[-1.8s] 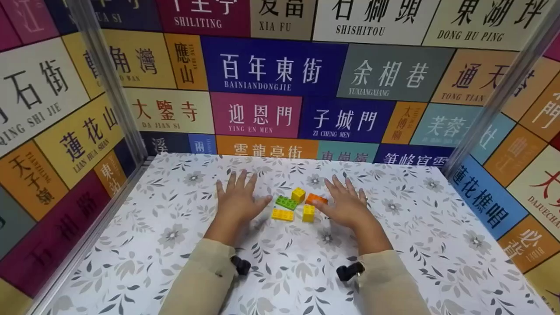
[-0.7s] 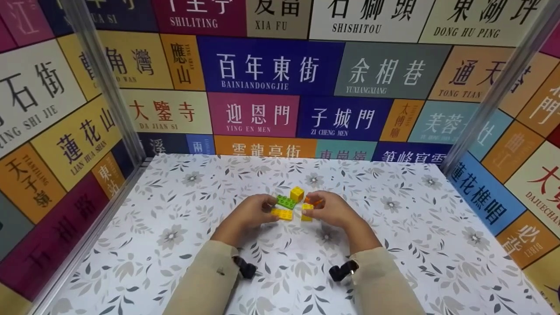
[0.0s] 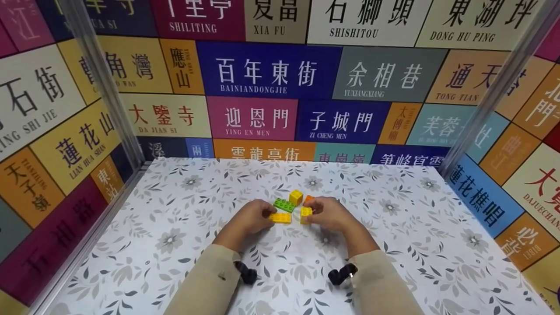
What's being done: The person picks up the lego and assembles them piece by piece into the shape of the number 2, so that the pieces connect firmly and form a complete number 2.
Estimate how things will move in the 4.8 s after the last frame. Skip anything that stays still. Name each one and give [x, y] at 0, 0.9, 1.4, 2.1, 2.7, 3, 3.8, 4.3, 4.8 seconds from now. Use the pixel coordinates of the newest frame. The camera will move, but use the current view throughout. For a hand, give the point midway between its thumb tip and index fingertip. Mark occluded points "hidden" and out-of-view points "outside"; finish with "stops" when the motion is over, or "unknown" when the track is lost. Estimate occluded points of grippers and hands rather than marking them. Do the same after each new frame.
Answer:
flat yellow lego plate: [281, 218] [277, 226] [277, 233] stops
yellow square lego brick: [306, 215] [291, 214] [278, 219] [272, 224] stops
left hand: [281, 214] [277, 223] [275, 229] [274, 230] [274, 230] [276, 229] [278, 219] stops
right hand: [308, 209] [294, 209] [281, 213] [275, 218] [274, 220] [274, 219] [276, 215] [279, 214] [295, 197]

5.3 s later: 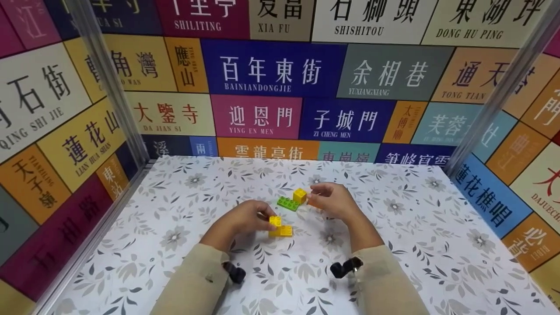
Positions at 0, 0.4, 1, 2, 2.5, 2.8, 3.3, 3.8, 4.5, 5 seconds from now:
orange lego brick: [319, 202] [319, 202] [318, 201] [320, 198] [316, 193] [309, 194] [293, 203] [283, 208] [281, 216] [281, 217]
right hand: [314, 188] [327, 188] [328, 195] [330, 193] [326, 189] [319, 190] [303, 197] [295, 203] [292, 210] [292, 214]

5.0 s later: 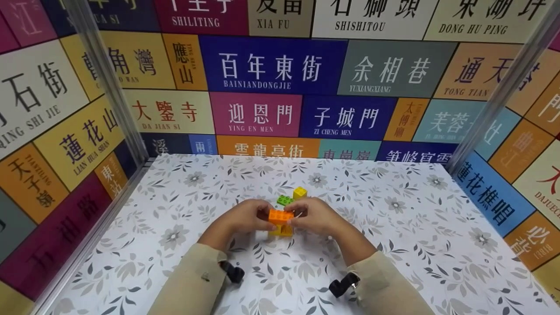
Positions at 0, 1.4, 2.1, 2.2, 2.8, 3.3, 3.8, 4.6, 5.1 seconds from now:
right hand: [292, 213] [291, 214] [291, 214] [291, 214] [292, 214] [292, 214] [293, 214] [308, 192] [309, 186]

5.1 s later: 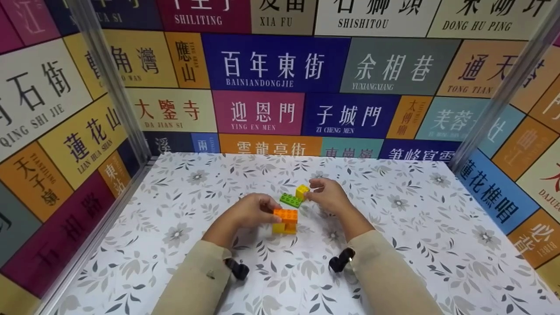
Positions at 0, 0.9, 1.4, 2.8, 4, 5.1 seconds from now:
yellow square lego brick: [303, 192] [303, 190] [303, 187] [292, 206] stops
right hand: [312, 184] [309, 183] [310, 181] [299, 198] stops

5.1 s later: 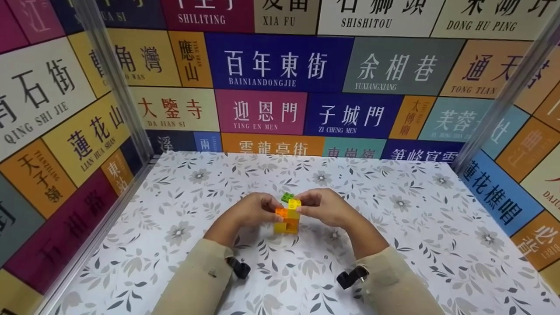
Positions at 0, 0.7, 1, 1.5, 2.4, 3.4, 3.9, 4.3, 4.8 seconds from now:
flat green lego plate: [287, 197] [287, 197] [287, 197] [287, 197] [289, 197] [294, 187] [290, 185] [290, 194] [288, 200]
right hand: [301, 201] [303, 195] [306, 190] [305, 190] [303, 196] [307, 185] [302, 183] [303, 192] [301, 196]

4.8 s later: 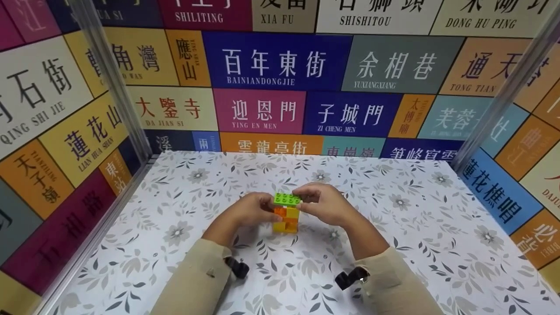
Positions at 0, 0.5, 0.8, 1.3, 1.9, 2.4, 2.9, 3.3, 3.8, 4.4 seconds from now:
yellow square lego brick: [279, 226] [279, 226] [279, 226] [279, 225] [280, 226] [280, 226] [280, 226] [280, 225] [282, 221] [282, 212]
orange lego brick: [283, 214] [283, 214] [283, 215] [282, 214] [283, 214] [283, 214] [283, 214] [283, 213] [287, 211] [288, 201]
yellow square lego brick: [292, 212] [292, 213] [292, 213] [292, 213] [292, 213] [293, 212] [292, 212] [294, 211] [295, 203] [294, 191]
flat green lego plate: [287, 199] [287, 200] [287, 201] [287, 201] [288, 201] [287, 200] [288, 200] [287, 200] [288, 191] [289, 182]
left hand: [284, 212] [284, 212] [284, 212] [284, 212] [284, 212] [285, 212] [285, 211] [285, 211] [286, 203] [284, 196]
right hand: [300, 196] [299, 197] [298, 197] [298, 197] [298, 199] [298, 197] [301, 200] [300, 207] [302, 200] [307, 192]

